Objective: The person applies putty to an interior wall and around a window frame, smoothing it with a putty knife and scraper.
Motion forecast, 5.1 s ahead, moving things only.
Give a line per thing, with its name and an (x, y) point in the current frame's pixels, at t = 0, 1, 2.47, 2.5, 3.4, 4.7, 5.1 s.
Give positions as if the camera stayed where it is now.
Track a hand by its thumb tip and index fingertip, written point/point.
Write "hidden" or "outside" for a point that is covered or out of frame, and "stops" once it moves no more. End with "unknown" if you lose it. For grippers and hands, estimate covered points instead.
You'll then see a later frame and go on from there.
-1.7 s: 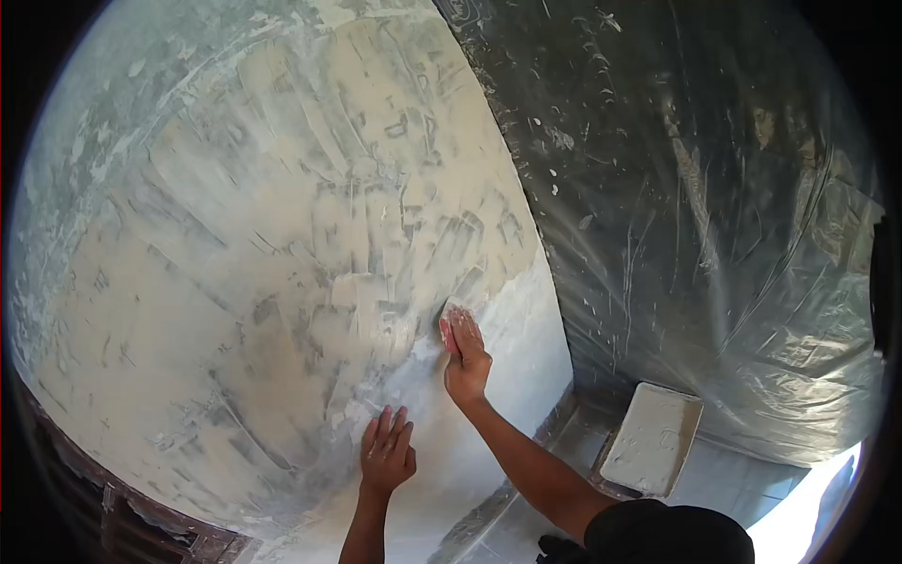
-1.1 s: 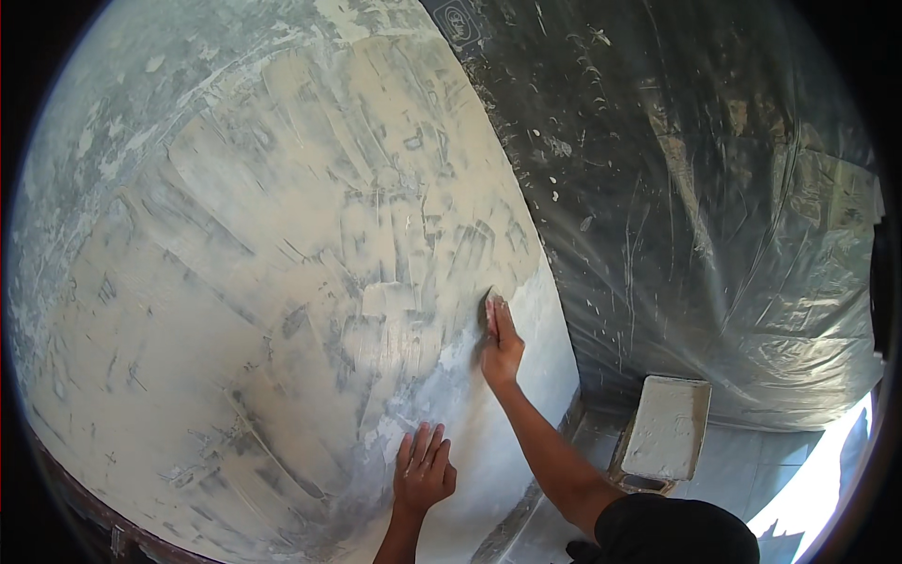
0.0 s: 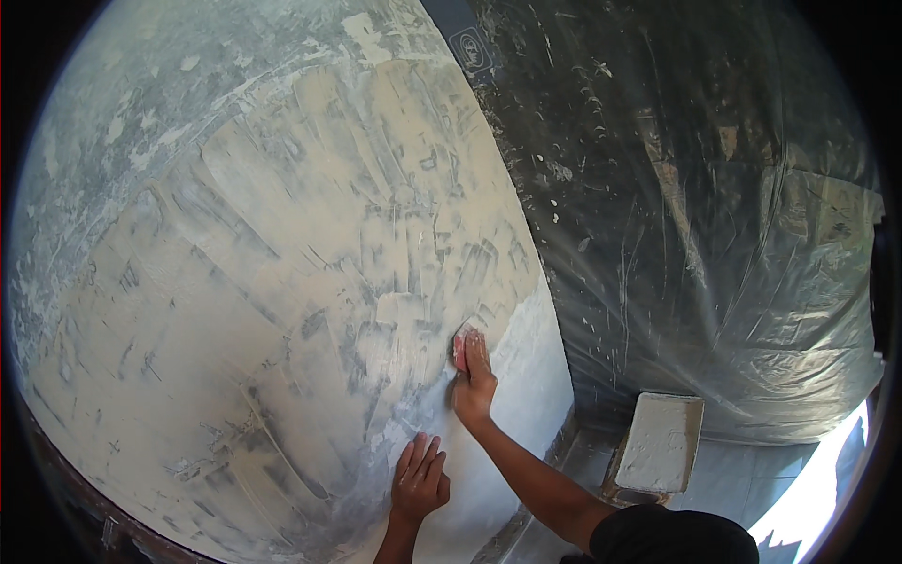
putty-covered scraper with red grip: (465, 345) (491, 359) (491, 345) (480, 352) (543, 473) (662, 486) (669, 474)
left hand: (437, 472)/(441, 457) (431, 473)/(435, 459) (433, 473)/(431, 453) (436, 473)/(433, 452) (482, 494)/(467, 475) (644, 494)/(645, 498) (643, 494)/(641, 501)
right hand: (471, 372)/(471, 335) (493, 384)/(497, 353) (469, 402)/(472, 370) (471, 396)/(474, 365) (549, 480)/(541, 472) (671, 482)/(662, 479) (677, 478)/(669, 472)

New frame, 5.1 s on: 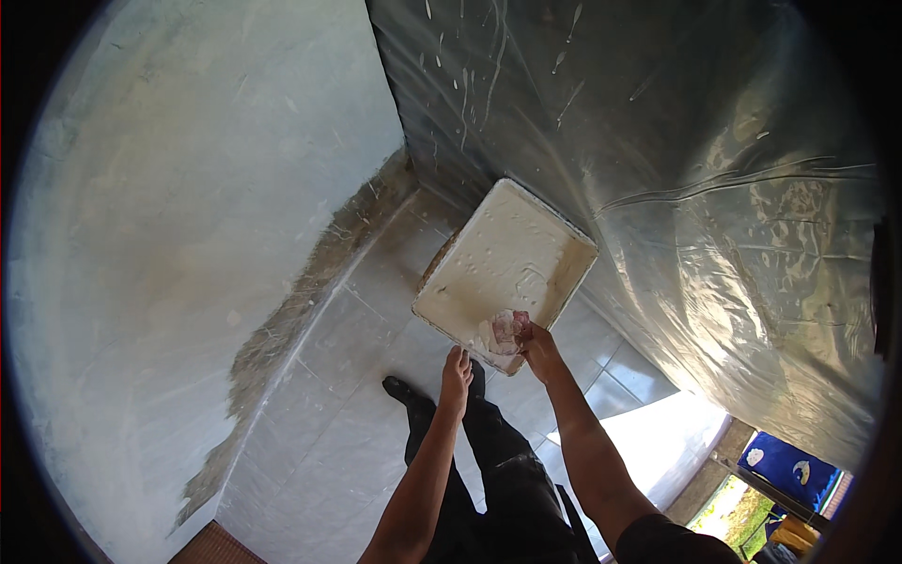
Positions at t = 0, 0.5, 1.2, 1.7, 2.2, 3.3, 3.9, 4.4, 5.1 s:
putty-covered scraper with red grip: (506, 333) (545, 310) (268, 142) hidden (46, 260) hidden hidden (31, 297) (40, 230)
left hand: (456, 348)/(457, 346) (461, 328)/(454, 316) (177, 325)/(119, 259) (67, 388)/(48, 356) (64, 382)/(48, 357) (59, 391)/(42, 370) unknown
right hand: (514, 347)/(507, 328) (552, 332)/(549, 299) (272, 181)/(286, 99) unknown

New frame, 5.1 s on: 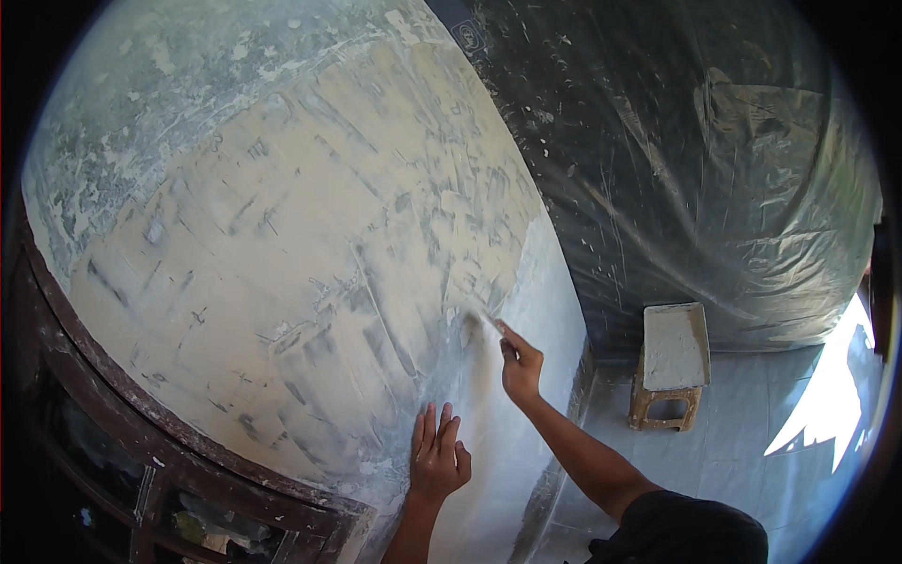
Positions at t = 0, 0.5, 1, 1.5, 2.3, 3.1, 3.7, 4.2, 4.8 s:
putty-covered scraper with red grip: (492, 323) (485, 337) (496, 321) (473, 314) (489, 339) (652, 384) (695, 386) (688, 396) (699, 392)
left hand: (456, 443)/(453, 418) (459, 444)/(458, 419) (460, 442)/(460, 418) (454, 446)/(452, 422) (452, 449)/(452, 425) (614, 406)/(605, 386) (669, 414)/(666, 420) (670, 404)/(675, 408) (677, 401)/(683, 402)
right hand: (501, 347)/(500, 322) (492, 359)/(495, 329) (498, 345)/(502, 317) (476, 338)/(473, 308) (507, 358)/(507, 335) (658, 393)/(651, 384) (704, 387)/(700, 384) (697, 394)/(688, 392) (704, 387)/(699, 388)

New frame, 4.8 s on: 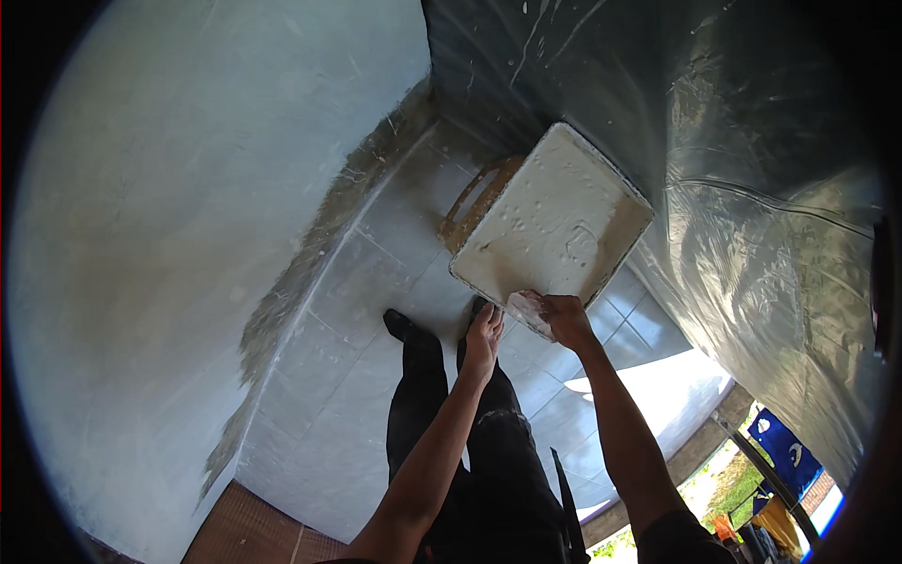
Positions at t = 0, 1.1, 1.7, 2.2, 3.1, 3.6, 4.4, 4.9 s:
putty-covered scraper with red grip: (528, 310) (547, 313) hidden hidden hidden hidden hidden hidden
left hand: (486, 307)/(496, 311) (408, 312)/(421, 270) unknown
right hand: (541, 313)/(534, 302) (570, 347)/(545, 273) unknown

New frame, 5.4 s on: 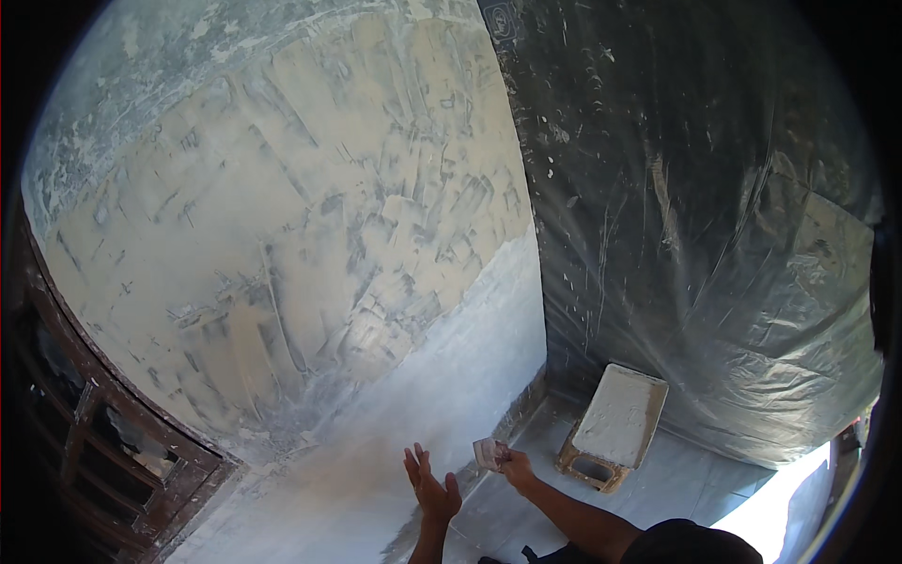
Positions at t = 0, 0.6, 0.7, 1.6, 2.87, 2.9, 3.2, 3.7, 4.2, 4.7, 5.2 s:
putty-covered scraper with red grip: (489, 454) (630, 447) (626, 454) (609, 457) (577, 399) (565, 399) (437, 408) (301, 422) (352, 380) (327, 424) (274, 434)
left hand: (450, 473)/(425, 452) (590, 466)/(579, 464) (593, 468)/(583, 470) (587, 461)/(593, 470) (503, 441)/(504, 438) (495, 441)/(496, 436) (404, 460)/(383, 441) (286, 480)/(276, 458) (292, 489)/(284, 469) (295, 489)/(285, 469) (280, 498)/(270, 477)
right hand: (493, 459)/(489, 452) (637, 447)/(633, 439) (632, 452)/(628, 447) (618, 453)/(611, 448) (589, 400)/(579, 389) (577, 400)/(567, 388) (447, 411)/(439, 397) (308, 441)/(298, 417) (356, 400)/(356, 372) (328, 441)/(323, 416) (287, 455)/(274, 436)

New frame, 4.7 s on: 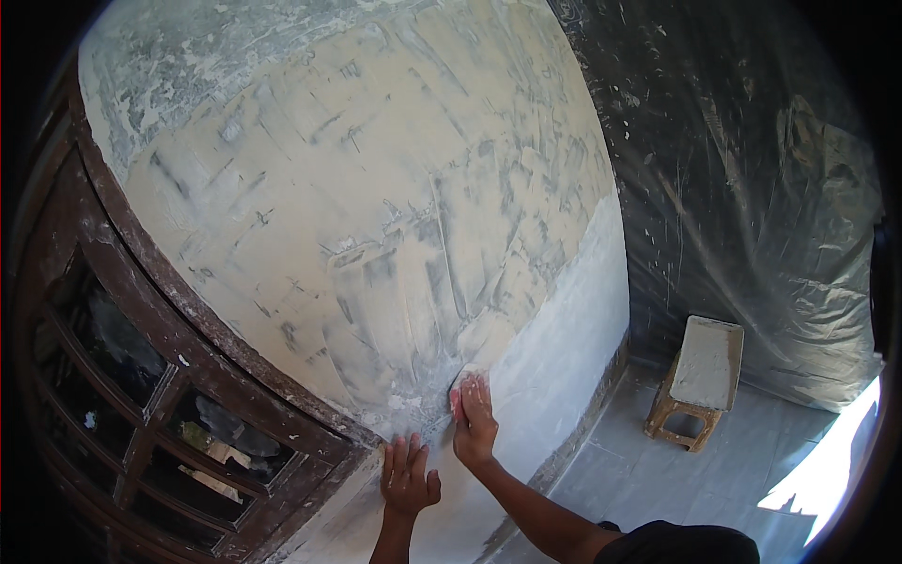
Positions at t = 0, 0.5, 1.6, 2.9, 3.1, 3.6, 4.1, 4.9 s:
putty-covered scraper with red grip: (465, 391) (421, 402) (426, 414) (528, 338) (429, 431) (443, 388) (419, 438) (630, 429)
left hand: (433, 469)/(422, 449) (420, 483)/(408, 459) (415, 480)/(403, 458) (429, 485)/(421, 462) (415, 482)/(405, 459) (408, 485)/(395, 463) (412, 483)/(390, 458) (599, 431)/(573, 411)
right hand: (465, 411)/(463, 381) (434, 426)/(424, 403) (444, 435)/(434, 411) (525, 354)/(535, 327) (441, 456)/(435, 432) (439, 408)/(434, 381) (427, 460)/(415, 438) (636, 433)/(628, 428)

